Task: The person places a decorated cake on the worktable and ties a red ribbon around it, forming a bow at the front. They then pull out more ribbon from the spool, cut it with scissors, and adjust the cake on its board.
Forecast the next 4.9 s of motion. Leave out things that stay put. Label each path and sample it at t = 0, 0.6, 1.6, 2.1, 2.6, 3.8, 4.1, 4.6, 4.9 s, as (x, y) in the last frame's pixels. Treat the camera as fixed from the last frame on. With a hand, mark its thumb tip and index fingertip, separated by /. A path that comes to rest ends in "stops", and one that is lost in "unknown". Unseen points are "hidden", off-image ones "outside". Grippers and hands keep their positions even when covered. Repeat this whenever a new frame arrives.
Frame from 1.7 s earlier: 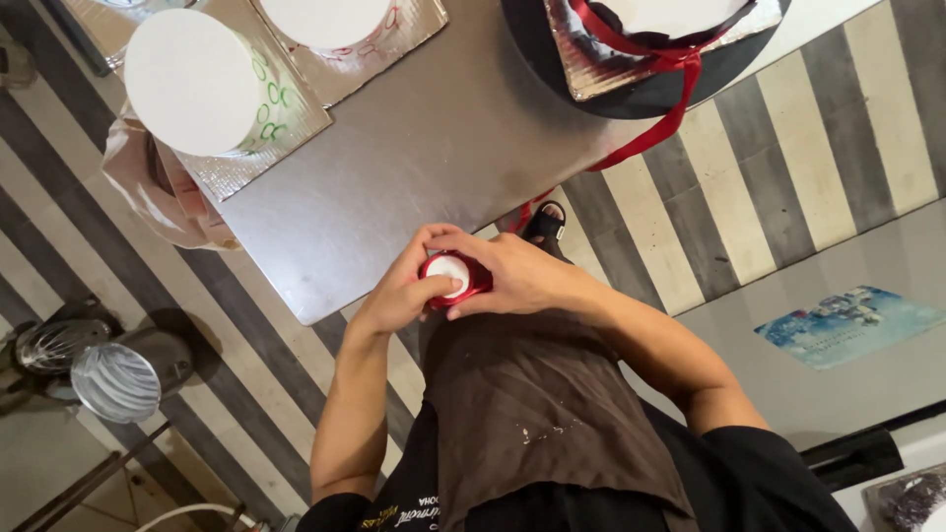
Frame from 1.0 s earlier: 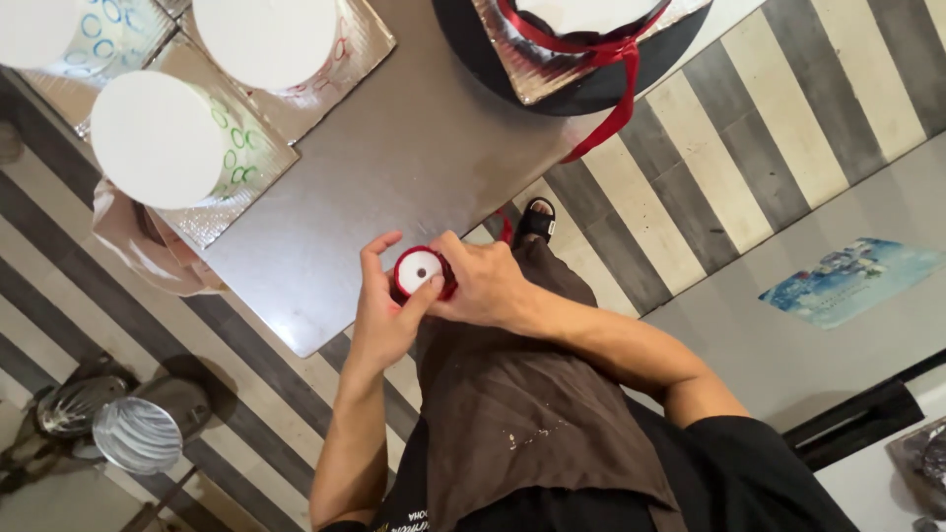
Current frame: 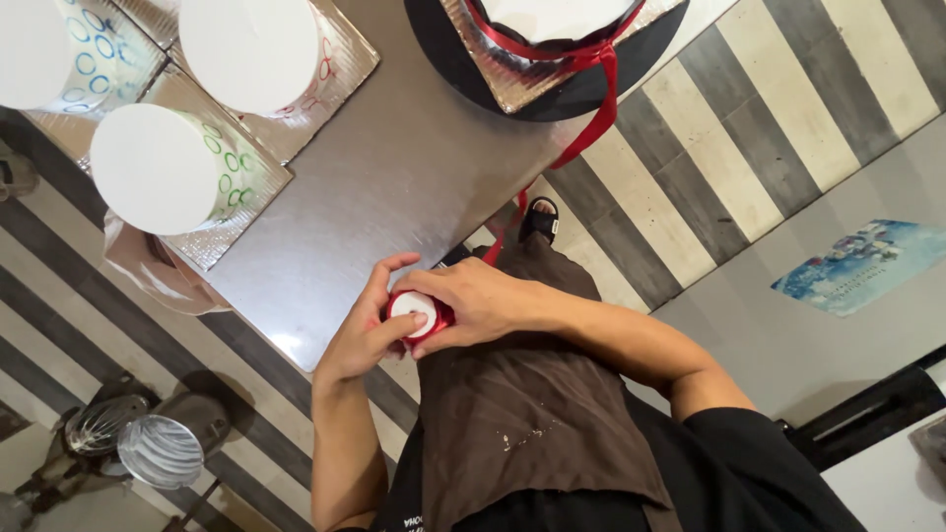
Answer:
red ribbon spool: (414, 313) (371, 267) (381, 234) (361, 244) (426, 283) (388, 275) (405, 290) (414, 263) (381, 257)
left hand: (419, 308)/(409, 251) (381, 265)/(369, 243) (364, 240)/(391, 228) (347, 255)/(370, 228) (428, 300)/(420, 238) (386, 268)/(386, 259) (403, 286)/(413, 240) (420, 254)/(393, 219) (389, 249)/(369, 222)
right hand: (414, 351)/(398, 289) (421, 293)/(431, 281) (424, 322)/(424, 311) (445, 298)/(447, 293) (491, 161)/(500, 161) (423, 293)/(446, 275) (426, 309)/(422, 261) (423, 288)/(425, 238) (442, 284)/(463, 265)

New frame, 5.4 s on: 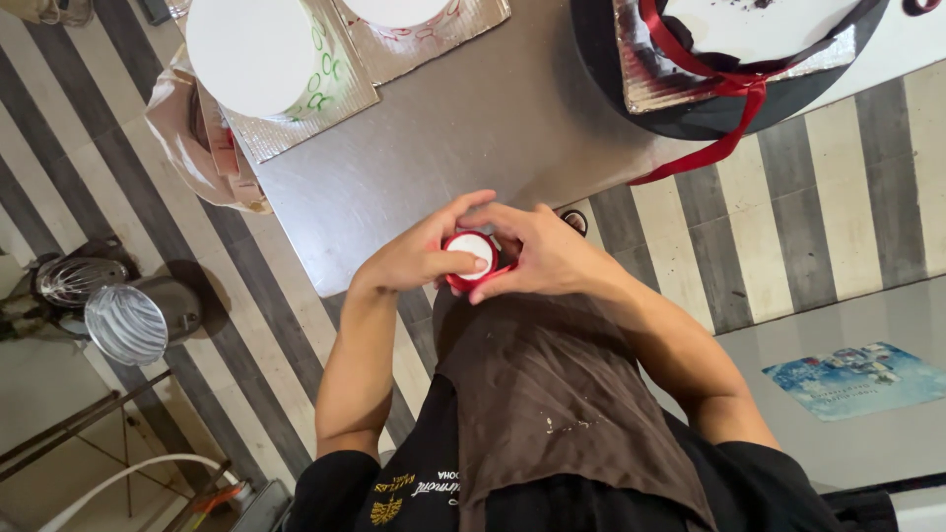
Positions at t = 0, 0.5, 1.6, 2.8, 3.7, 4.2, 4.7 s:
red ribbon spool: (470, 257) (476, 243) (478, 255) (324, 190) (452, 132) stops
black and red scissors: hidden hidden hidden hidden (787, 17) outside (812, 14)
left hand: (478, 259)/(490, 193) (470, 257)/(467, 191) (452, 253)/(444, 194) (351, 187)/(327, 180) (477, 170)/(441, 156) (662, 102)/(653, 109) (663, 91)/(659, 95)
right hand: (477, 294)/(466, 223) (461, 283)/(463, 219) (446, 292)/(451, 232) (423, 198)/(422, 181) (801, 53)/(814, 17) (814, 40)/outside (827, 37)/(843, 27)

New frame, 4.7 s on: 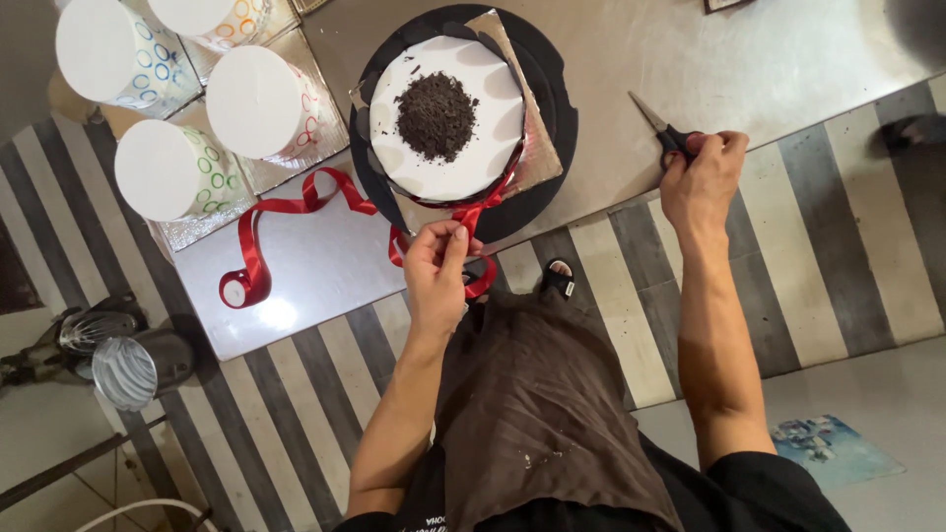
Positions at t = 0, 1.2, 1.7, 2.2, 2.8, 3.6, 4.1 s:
black and red scissors: (665, 133) (524, 277) (511, 281) (504, 278) (502, 280) (487, 275) (485, 272)
chocolate-topped white cake on foil board: (445, 120) (445, 120) (457, 109) (472, 112) (479, 116) (500, 114) (500, 114)
black cake turntable: (463, 126) (463, 126) (474, 126) (487, 129) (493, 132) (519, 129) (519, 129)
left hand: (461, 229)/(466, 229) (450, 235)/(462, 236) (433, 240)/(447, 237) (428, 240)/(427, 237) (426, 231)/(417, 225) (428, 224)/(440, 224) (442, 230)/(444, 233)
right hand: (680, 155)/(693, 148) (527, 321)/(520, 317) (519, 320)/(513, 320) (512, 306)/(514, 309) (506, 302)/(512, 308) (497, 302)/(490, 306) (496, 298)/(493, 308)

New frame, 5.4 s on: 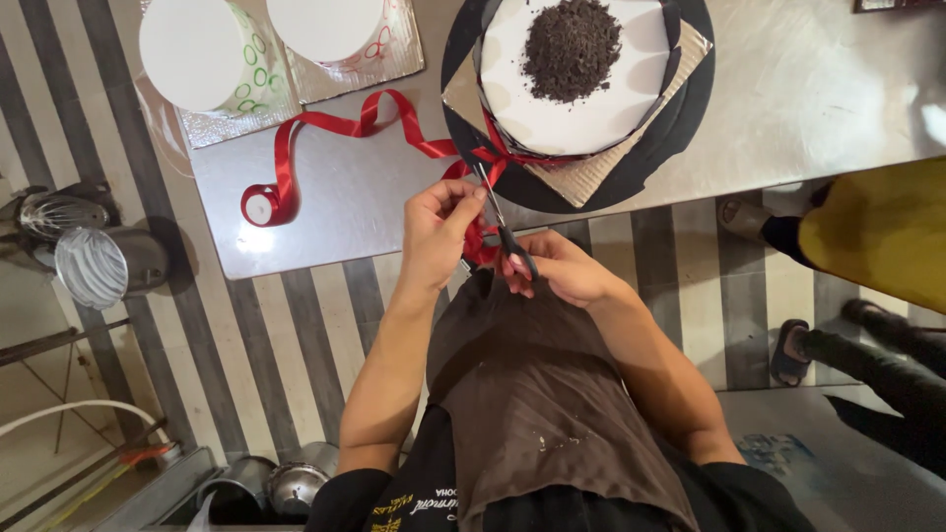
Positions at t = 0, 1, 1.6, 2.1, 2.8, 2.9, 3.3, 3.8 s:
black and red scissors: (504, 231) (562, 279) (730, 171) (697, 141) (734, 145) stops
chocolate-topped white cake on foil board: (572, 61) (572, 61) (579, 68) (563, 67) (551, 72) (552, 73) (551, 77) (571, 85)
black cake turntable: (578, 81) (578, 81) (578, 81) (567, 90) (559, 85) (559, 89) (558, 93) (572, 98)
left hand: (481, 194)/(483, 197) (437, 166)/(420, 152) (506, 168)/(495, 153) (519, 164)/(477, 147) (533, 170)/(455, 133) (538, 174)/(452, 126) (541, 190)/(454, 126) (529, 200)/(455, 122)
right hand: (514, 261)/(509, 272) (563, 310)/(553, 302) (687, 196)/(712, 190) (662, 180)/(709, 164) (583, 161)/(634, 140) (596, 158)/(634, 143) (621, 135)/(644, 124) (655, 143)/(665, 107)

